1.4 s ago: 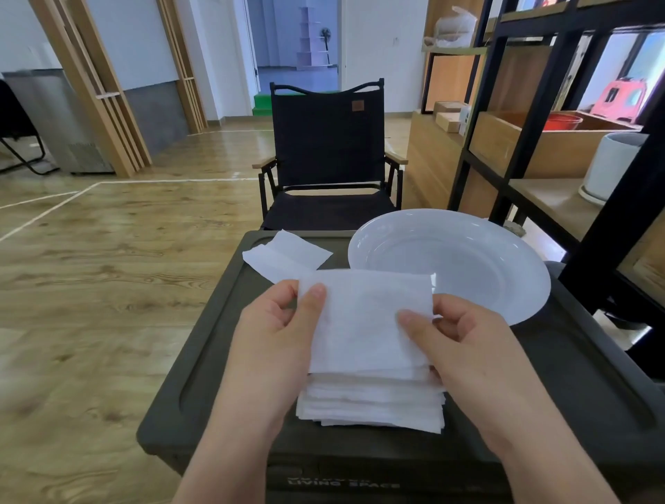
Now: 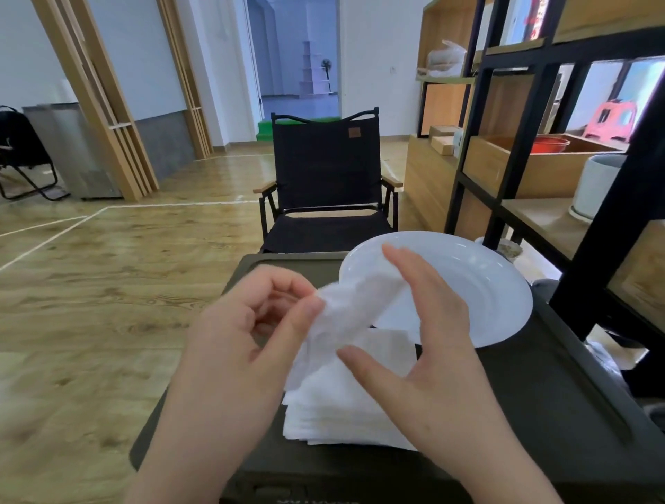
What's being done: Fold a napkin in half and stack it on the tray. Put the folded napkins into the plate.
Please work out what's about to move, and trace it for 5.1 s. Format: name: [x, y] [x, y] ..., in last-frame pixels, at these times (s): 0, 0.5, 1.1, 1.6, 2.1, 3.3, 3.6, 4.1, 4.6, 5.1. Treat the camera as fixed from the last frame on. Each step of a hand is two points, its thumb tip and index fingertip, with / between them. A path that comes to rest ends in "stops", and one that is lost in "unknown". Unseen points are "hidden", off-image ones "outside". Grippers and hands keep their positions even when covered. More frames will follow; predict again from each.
white paper napkin: [341, 317] [337, 355] [351, 336] [357, 341] [362, 321] [357, 366] [358, 369] hidden hidden hidden
stack of folded white napkins: [348, 407] [348, 407] [348, 407] [348, 407] [348, 407] [348, 407] [348, 407] [347, 377] [338, 380] [291, 358]
left hand: [322, 299]/[320, 302] [263, 270]/[307, 276] [317, 312]/[316, 275] [332, 330]/[330, 317] [327, 300]/[344, 326] [308, 318]/[278, 382] [314, 329]/[295, 393] [328, 328]/[311, 345] [342, 339]/[328, 349] [292, 381]/[305, 302]
right hand: [337, 362]/[370, 255] [374, 325]/[353, 316] [378, 306]/[369, 296] [369, 343]/[399, 254] [414, 297]/[388, 301] [408, 342]/[424, 352] [398, 347]/[413, 364] [387, 352]/[399, 358] [380, 353]/[395, 354] [358, 394]/[352, 316]

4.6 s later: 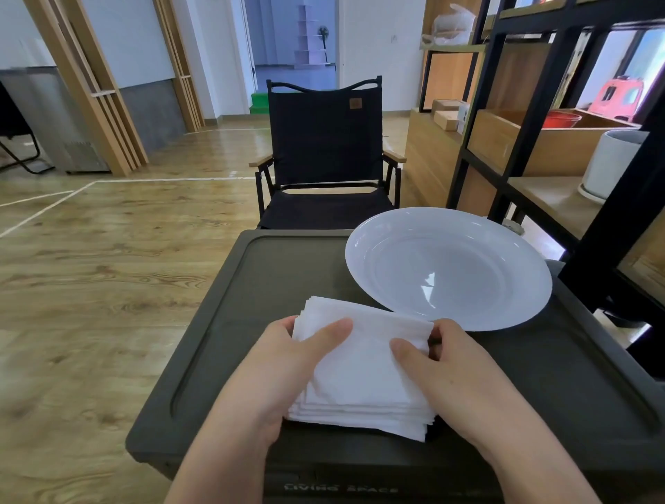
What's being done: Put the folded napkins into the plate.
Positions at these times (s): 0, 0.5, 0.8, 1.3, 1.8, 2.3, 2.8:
stack of folded white napkins: [362, 369] [339, 358] [337, 331] [456, 202] [462, 225] [463, 231] [424, 244]
left hand: [353, 321]/[336, 330] [308, 370]/[316, 281] [316, 356]/[308, 263] [371, 258]/[379, 260] [412, 220]/[406, 245] [409, 239]/[393, 259] [367, 244]/[364, 267]
right hand: [394, 335]/[408, 336] [382, 384]/[368, 296] [375, 354]/[381, 286] [442, 267]/[429, 267] [481, 239]/[472, 262] [482, 255]/[481, 277] [452, 260]/[452, 285]

